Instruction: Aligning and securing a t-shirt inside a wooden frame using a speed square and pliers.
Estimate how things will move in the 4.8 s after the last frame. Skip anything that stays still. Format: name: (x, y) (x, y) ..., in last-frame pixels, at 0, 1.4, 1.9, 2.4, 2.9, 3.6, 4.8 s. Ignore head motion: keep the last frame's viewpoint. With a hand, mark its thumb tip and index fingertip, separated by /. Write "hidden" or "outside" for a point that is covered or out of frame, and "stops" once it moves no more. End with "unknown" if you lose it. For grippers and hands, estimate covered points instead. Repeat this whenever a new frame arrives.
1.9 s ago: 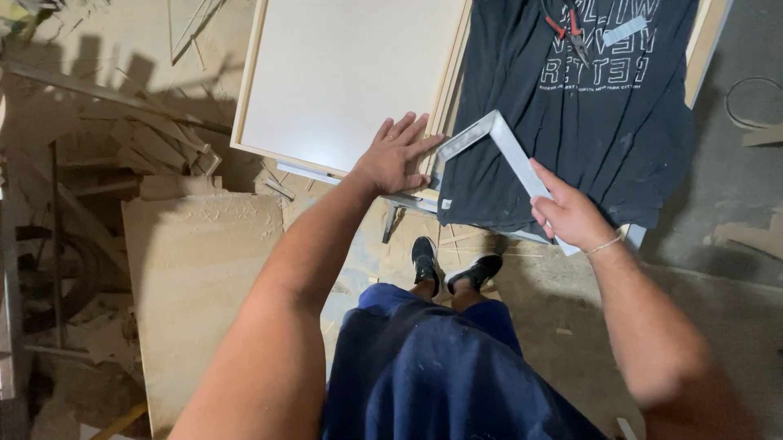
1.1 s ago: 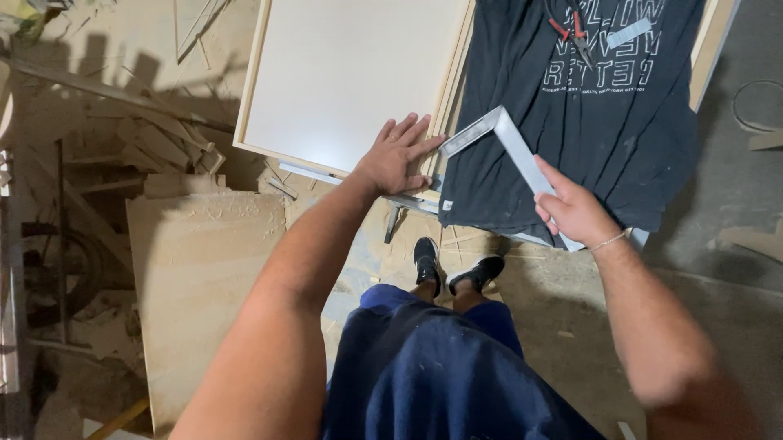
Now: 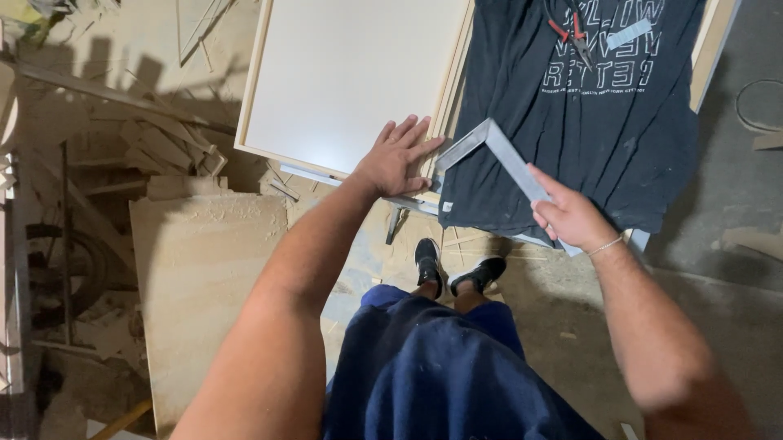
metal try square: (509, 155) (498, 163) (501, 156) (501, 153) (500, 181) (506, 177) (493, 128)
right hand: (540, 206)/(529, 167) (534, 212)/(519, 178) (537, 205)/(524, 170) (538, 202)/(523, 168) (515, 235)/(520, 200) (500, 195)/(495, 190) (504, 147)/(513, 145)

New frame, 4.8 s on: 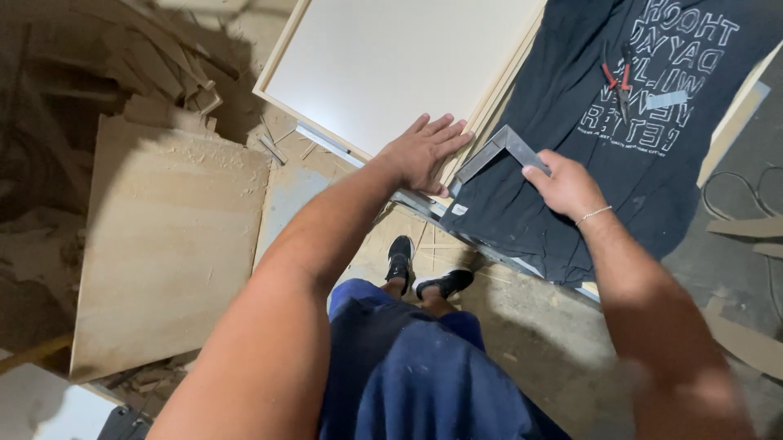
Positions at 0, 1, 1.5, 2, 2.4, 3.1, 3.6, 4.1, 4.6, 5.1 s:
metal try square: (521, 149) (512, 153) (522, 138) (530, 136) (510, 152) (518, 198) (509, 202) (518, 200) (520, 196) (564, 199)
left hand: (446, 198)/(472, 135) (446, 197)/(470, 135) (446, 197)/(470, 135) (446, 196)/(470, 135) (445, 197)/(469, 136) (447, 173)/(467, 134) (432, 188)/(461, 129) (431, 188)/(460, 128) (429, 186)/(458, 128) (437, 178)/(445, 161)
right hand: (527, 171)/(534, 171) (519, 173)/(524, 170) (527, 162)/(536, 159) (534, 159)/(541, 157) (519, 171)/(526, 170) (497, 234)/(518, 205) (497, 252)/(517, 213) (510, 246)/(523, 209) (516, 247)/(526, 205) (544, 239)/(568, 211)

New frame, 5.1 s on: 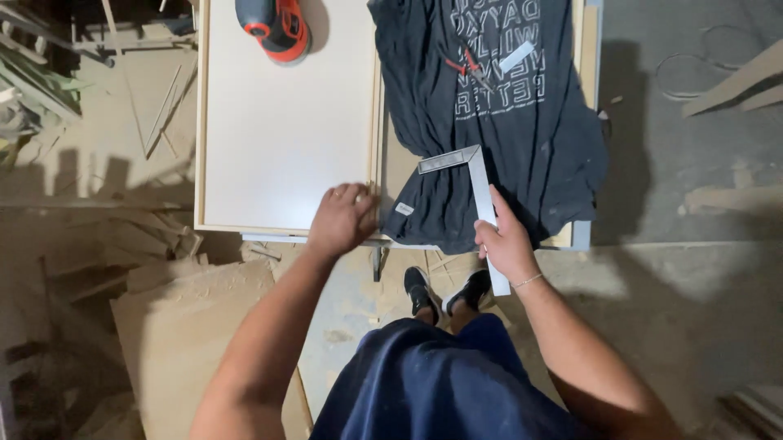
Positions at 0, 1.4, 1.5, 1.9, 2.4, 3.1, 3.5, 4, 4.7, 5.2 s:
metal try square: (480, 183) (486, 152) (485, 153) (495, 156) (451, 171) (418, 146) (413, 152) (419, 152) (424, 155) (423, 163)
left hand: (375, 218)/(375, 202) (380, 216)/(375, 208) (380, 216)/(375, 208) (379, 223)/(358, 210) (380, 220)/(369, 219) (394, 224)/(370, 210) (401, 233)/(370, 212) (402, 218)/(369, 211) stops
right hand: (481, 226)/(491, 191) (493, 168)/(510, 150) (491, 170)/(508, 152) (510, 187)/(517, 173) (460, 197)/(452, 163) (440, 167)/(422, 137) (439, 169)/(420, 143) (443, 170)/(425, 144) (446, 174)/(427, 146) (445, 183)/(426, 156)

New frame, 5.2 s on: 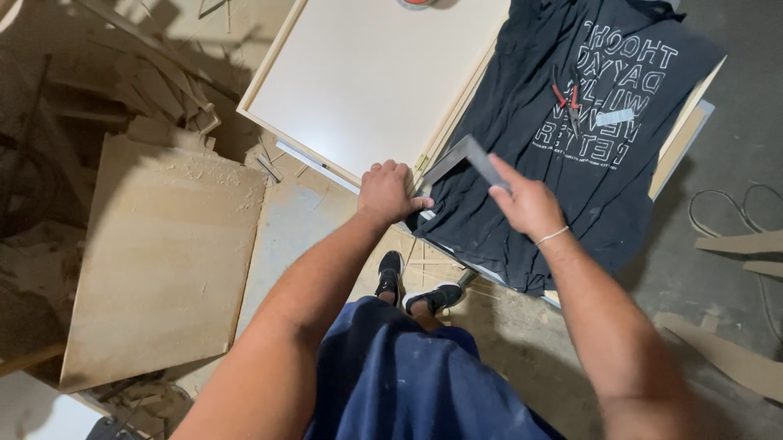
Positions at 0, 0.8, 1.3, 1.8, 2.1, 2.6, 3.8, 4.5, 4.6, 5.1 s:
metal try square: (485, 164) (485, 169) (484, 171) (479, 181) (485, 209) (484, 201) (476, 215) (492, 215) (513, 207) (529, 199)
left hand: (435, 207)/(403, 181) (434, 206)/(401, 180) (433, 207)/(400, 180) (432, 206)/(401, 181) (426, 209)/(401, 183) (408, 198)/(396, 187) (407, 198)/(396, 187) (407, 199)/(396, 189) (408, 197)/(395, 188) (416, 184)/(402, 187)
right hand: (495, 192)/(490, 159) (492, 196)/(490, 163) (491, 200)/(492, 165) (483, 209)/(487, 177) (472, 239)/(491, 200) (483, 230)/(492, 193) (471, 244)/(485, 215) (476, 244)/(502, 217) (498, 231)/(522, 208) (556, 151)/(569, 137)

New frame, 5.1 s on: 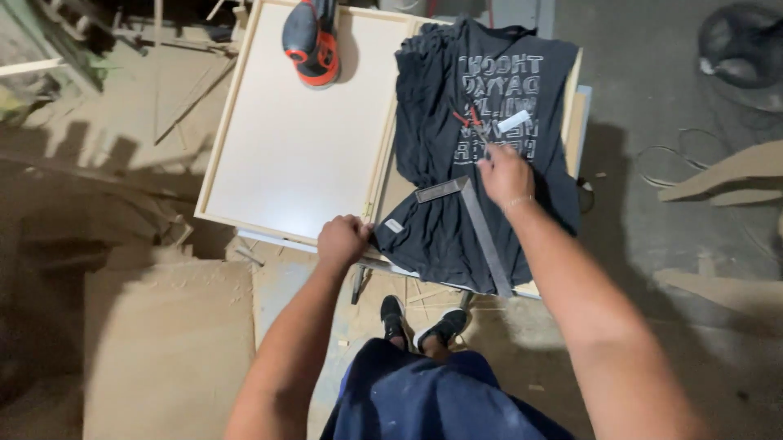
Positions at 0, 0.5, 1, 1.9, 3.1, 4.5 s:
red and black pliers: (472, 122) (472, 122) (473, 122) (418, 282) (398, 235) (386, 224)
left hand: (371, 228)/(361, 235) (402, 270)/(390, 241) (384, 267)/(378, 259) (393, 271)/(399, 269) (386, 234)/(396, 245) (379, 228)/(393, 241)
right hand: (480, 162)/(486, 147) (485, 145)/(492, 144) (480, 139)/(488, 137) (413, 255)/(409, 265) (396, 235)/(399, 241) (384, 223)/(388, 231)

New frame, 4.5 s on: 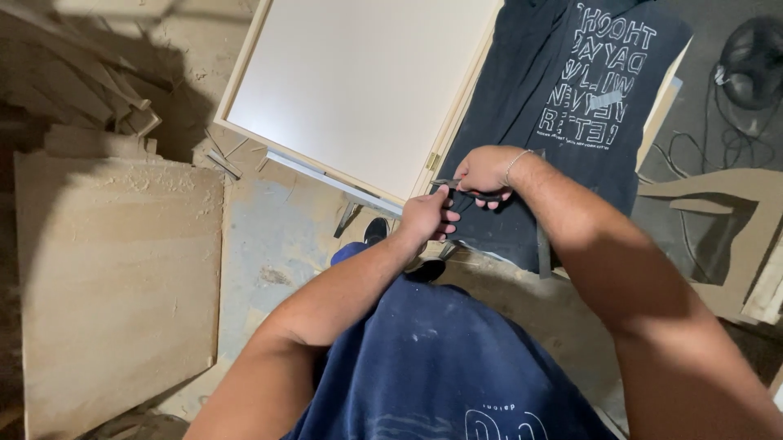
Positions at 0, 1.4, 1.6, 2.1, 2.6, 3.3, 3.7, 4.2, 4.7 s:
red and black pliers: (465, 189) (468, 215) (465, 211) (468, 198) (468, 225) (408, 186) (416, 190) (436, 204) (440, 197)
left hand: (445, 188)/(452, 203) (447, 195)/(452, 205) (452, 198)/(455, 206) (445, 213)/(435, 195) (465, 231)/(472, 199) (420, 189)/(410, 176) (432, 195)/(419, 181) (452, 208)/(441, 196) (472, 216)/(448, 183)
right hand: (462, 187)/(460, 196) (459, 208)/(455, 214) (461, 206)/(456, 208) (465, 196)/(464, 206) (464, 229)/(474, 215) (441, 214)/(435, 189) (422, 213)/(426, 203) (435, 219)/(432, 203) (429, 211)/(432, 202)

